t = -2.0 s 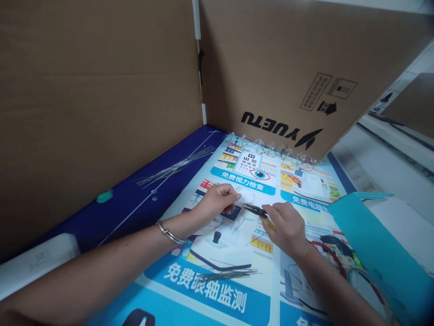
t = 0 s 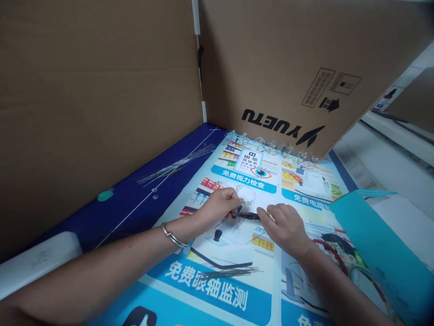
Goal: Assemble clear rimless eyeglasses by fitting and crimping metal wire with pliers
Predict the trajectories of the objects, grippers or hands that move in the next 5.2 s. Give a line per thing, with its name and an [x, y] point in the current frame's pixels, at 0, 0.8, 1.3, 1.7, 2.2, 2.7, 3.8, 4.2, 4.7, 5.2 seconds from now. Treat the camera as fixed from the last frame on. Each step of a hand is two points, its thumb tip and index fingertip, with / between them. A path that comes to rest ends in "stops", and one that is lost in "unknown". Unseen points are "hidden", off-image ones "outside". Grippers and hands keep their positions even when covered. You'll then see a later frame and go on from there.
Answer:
yellow-handled needle-nose pliers: [255, 216] [254, 217] [254, 217] [255, 217] [254, 217] [254, 219] [274, 210] [270, 207] [267, 208] [262, 206]
clear eyeglass piece with thin wire: [243, 206] [243, 207] [243, 206] [244, 205] [246, 205] [247, 207] [239, 193] [241, 192] [241, 195] [241, 200]
left hand: [244, 199]/[237, 206] [244, 200]/[238, 207] [244, 199]/[237, 206] [244, 197]/[239, 204] [244, 200]/[241, 206] [243, 205]/[243, 208] [228, 177]/[226, 182] [231, 178]/[229, 184] [234, 182]/[232, 187] [240, 191]/[239, 195]
right hand: [267, 217]/[258, 212] [266, 219]/[259, 212] [266, 219]/[259, 211] [266, 219]/[259, 212] [263, 220]/[258, 214] [260, 226]/[254, 216] [273, 214]/[280, 221] [267, 209]/[273, 214] [269, 211]/[274, 220] [265, 212]/[266, 219]

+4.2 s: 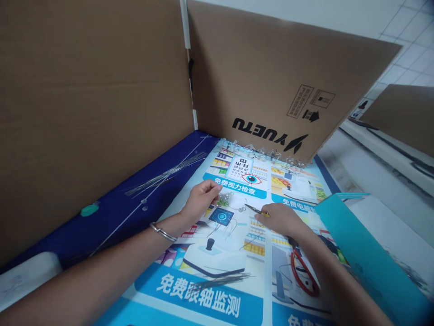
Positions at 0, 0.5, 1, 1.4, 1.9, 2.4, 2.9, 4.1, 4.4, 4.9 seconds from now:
yellow-handled needle-nose pliers: [260, 213] [257, 214] [252, 213] [256, 209] [251, 209] [256, 205] [255, 206] [258, 203] [251, 211] [251, 208]
clear eyeglass piece with thin wire: [231, 200] [232, 203] [232, 207] [231, 209] [231, 211] [232, 207] [231, 207] [231, 210] stops
left hand: [222, 187]/[220, 192] [225, 190]/[223, 196] [231, 199]/[230, 203] [232, 201]/[229, 203] [232, 198]/[231, 205] [231, 199]/[231, 199] [230, 200]/[231, 198] [231, 198]/[229, 203] [229, 197]/[229, 201] [230, 199]/[231, 203]
right hand: [257, 214]/[263, 218] [258, 216]/[263, 225] [255, 218]/[256, 224] [254, 216]/[253, 212] [249, 218]/[249, 208] [254, 210]/[253, 205] [253, 211]/[252, 204] [255, 211]/[257, 199] [255, 217]/[254, 206] [252, 216]/[253, 205]

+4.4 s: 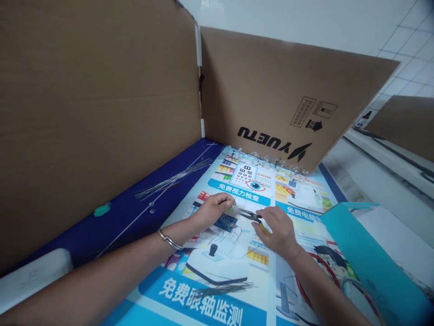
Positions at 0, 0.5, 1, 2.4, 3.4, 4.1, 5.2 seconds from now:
left hand: [234, 202]/[233, 206] [235, 204]/[235, 209] [235, 207]/[236, 212] [235, 208]/[236, 212] [237, 213]/[235, 218] [237, 210]/[235, 215] [236, 209]/[237, 214]

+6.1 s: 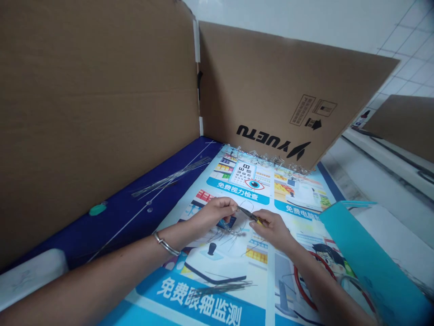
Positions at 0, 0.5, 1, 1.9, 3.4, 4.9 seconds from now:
left hand: [237, 208]/[236, 213] [238, 209]/[236, 214] [238, 209]/[236, 216] [238, 213]/[239, 218] [235, 203]/[237, 204] [230, 199]/[231, 199]
right hand: [253, 224]/[251, 219] [253, 224]/[251, 217] [257, 224]/[254, 215] [262, 222]/[259, 214] [250, 224]/[254, 210] [256, 218]/[254, 215]

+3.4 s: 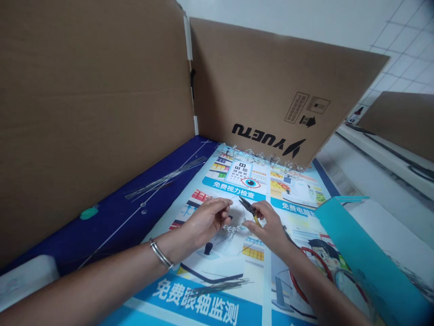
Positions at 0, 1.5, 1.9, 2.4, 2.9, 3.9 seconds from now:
clear eyeglass piece with thin wire: [232, 217] [230, 210] [230, 211] [231, 214] [229, 215] [224, 207]
left hand: [230, 202]/[232, 203] [225, 198]/[226, 198] [226, 200]/[228, 200] [232, 204]/[235, 202] [232, 201]/[232, 204] [224, 191]/[226, 200]
right hand: [246, 223]/[250, 208] [252, 216]/[250, 213] [252, 215]/[250, 212] [251, 218]/[249, 214] [248, 220]/[246, 214] [245, 223]/[245, 213]

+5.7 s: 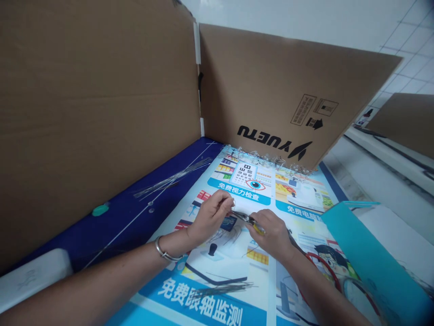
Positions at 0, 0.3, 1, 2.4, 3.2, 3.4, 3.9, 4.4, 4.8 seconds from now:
left hand: [232, 199]/[233, 206] [234, 201]/[235, 208] [232, 205]/[234, 211] [234, 208]/[235, 211] stops
right hand: [252, 226]/[250, 218] [253, 224]/[252, 215] [254, 223]/[254, 214] [256, 223]/[256, 215] [257, 221]/[258, 216] [258, 222]/[258, 216] [257, 222]/[258, 217] [256, 223]/[259, 221] [256, 223]/[260, 222]

